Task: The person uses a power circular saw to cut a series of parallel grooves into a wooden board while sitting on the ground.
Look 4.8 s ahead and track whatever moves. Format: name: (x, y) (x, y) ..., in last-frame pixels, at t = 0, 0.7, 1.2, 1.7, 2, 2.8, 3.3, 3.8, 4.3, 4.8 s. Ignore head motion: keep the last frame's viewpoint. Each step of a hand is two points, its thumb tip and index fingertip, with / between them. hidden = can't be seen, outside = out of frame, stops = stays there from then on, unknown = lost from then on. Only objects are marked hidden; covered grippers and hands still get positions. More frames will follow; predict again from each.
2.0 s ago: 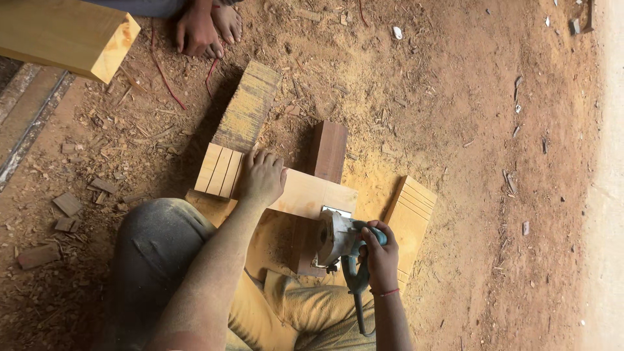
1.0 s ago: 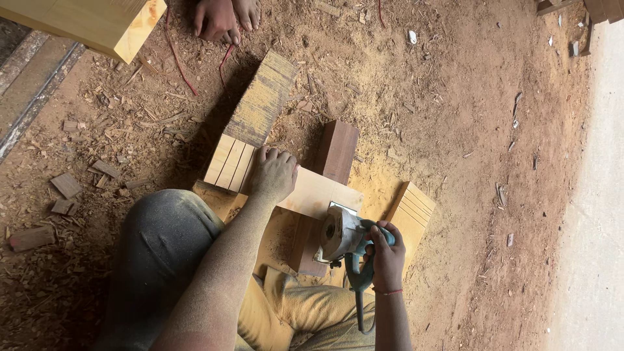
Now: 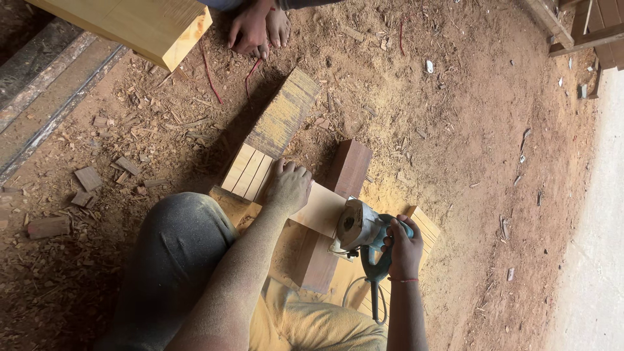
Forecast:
teal and silver circular saw: (371, 232) (382, 218) (373, 236) (380, 249) (374, 253) (381, 263) (403, 211) (383, 256) (404, 214) (410, 284)
left hand: (312, 182)/(304, 177) (311, 182)/(302, 177) (307, 184)/(301, 181) (308, 182)/(301, 180) (309, 182)/(302, 178) (308, 185)/(300, 179) (309, 185)/(302, 182) (308, 186)/(302, 182) (310, 185)/(302, 181) (295, 221)/(321, 194)
right hand: (394, 222)/(398, 217) (411, 211)/(415, 205) (396, 225)/(400, 221) (403, 241)/(407, 237) (395, 248)/(398, 243) (403, 256)/(407, 252) (430, 203)/(436, 198) (407, 250)/(411, 246) (428, 199)/(432, 195) (446, 290)/(450, 282)

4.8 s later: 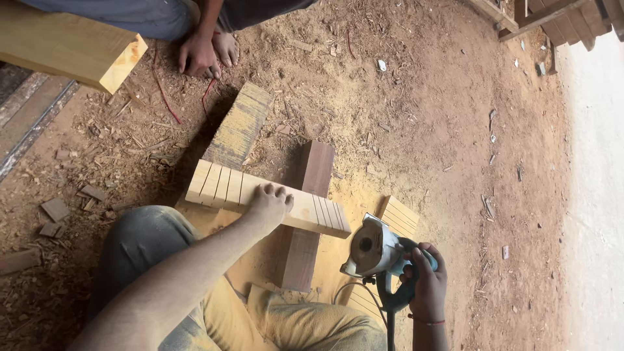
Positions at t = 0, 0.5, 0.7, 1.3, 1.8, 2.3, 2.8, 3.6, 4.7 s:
teal and silver circular saw: (385, 253) (361, 264) (350, 258) (332, 251) (332, 249) (332, 245) (333, 233) (338, 209) (343, 223)
left hand: (272, 216)/(292, 187) (299, 186)/(287, 178) (293, 191)/(283, 185) (288, 186)/(278, 183) (290, 187)/(279, 185) stops
right hand: (417, 252)/(421, 245) (388, 261)/(391, 253) (373, 251)/(376, 244) (352, 241)/(356, 235) (352, 238)/(356, 232) (354, 234)/(357, 230) (355, 221)/(359, 216) (360, 193)/(364, 190) (366, 210)/(370, 206)

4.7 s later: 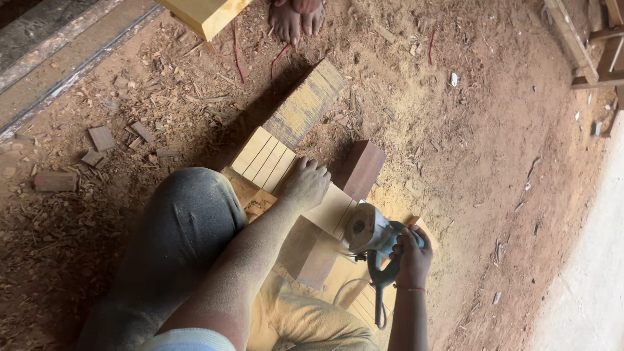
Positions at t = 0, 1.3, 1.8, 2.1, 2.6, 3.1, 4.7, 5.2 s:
teal and silver circular saw: (376, 236) (402, 226) (385, 251) (406, 218) (369, 269) (381, 245) hidden hidden
pale wooden board with grooves: (304, 191) (302, 195) (302, 191) (301, 191) (301, 193) (298, 192) outside hidden
left hand: (328, 183)/(320, 180) (330, 185)/(321, 178) (327, 184)/(318, 179) (329, 184)/(318, 179) (327, 183)/(317, 180) (327, 184)/(317, 180) outside unknown
right hand: (405, 231)/(409, 228) (434, 225)/(439, 218) (413, 250)/(417, 245) (436, 218)/(441, 214) (397, 267)/(400, 262) (410, 241)/(414, 237) unknown

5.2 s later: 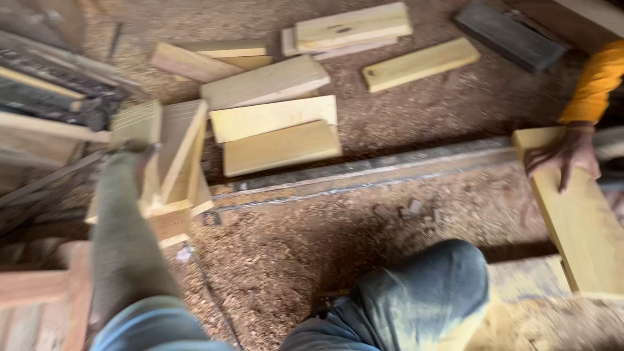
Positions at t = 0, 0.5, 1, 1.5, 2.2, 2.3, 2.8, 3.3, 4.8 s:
yellow-orange wooden board: (573, 214) (573, 214) outside outside outside outside outside outside outside
left hand: (167, 166)/(130, 148) (359, 202)/(364, 180) outside outside outside outside outside outside outside

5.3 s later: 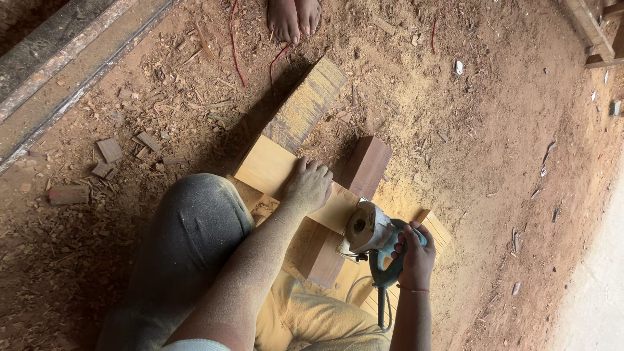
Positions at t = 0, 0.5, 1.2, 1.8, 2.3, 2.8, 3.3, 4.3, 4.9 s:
teal and silver circular saw: (377, 234) (392, 200) (378, 255) (403, 225) (393, 249) (418, 241) (424, 301) (370, 258) (368, 251)
left hand: (331, 184)/(322, 178) (332, 181)/(322, 175) (329, 183)/(321, 178) (330, 183)/(321, 178) (327, 184)/(319, 178) (328, 222)/(336, 177) (324, 197)/(330, 186) (330, 184)/(324, 164) (329, 181)/(320, 167)
right hand: (409, 228)/(411, 223) (424, 189)/(428, 184) (404, 250)/(407, 245) (433, 223)/(438, 217) (418, 241)/(422, 238) (450, 238)/(456, 234) (463, 313)/(467, 305) (391, 254)/(395, 249) (393, 247)/(396, 241)

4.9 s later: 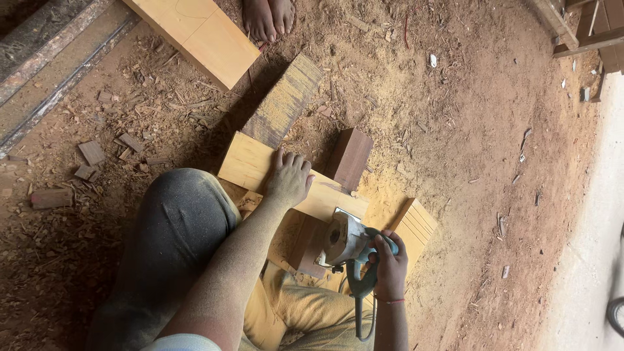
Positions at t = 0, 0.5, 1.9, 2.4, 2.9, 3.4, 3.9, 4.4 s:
teal and silver circular saw: (356, 244) (357, 237) (361, 221) (374, 182) (359, 244) (381, 195) (373, 240) (387, 219)
right hand: (379, 237)/(383, 232) (381, 231)/(384, 226) (387, 210)/(390, 206) (401, 171)/(405, 168) (385, 237)/(388, 232) (410, 189)/(414, 184) (399, 233)/(402, 228) (416, 214)/(421, 208)

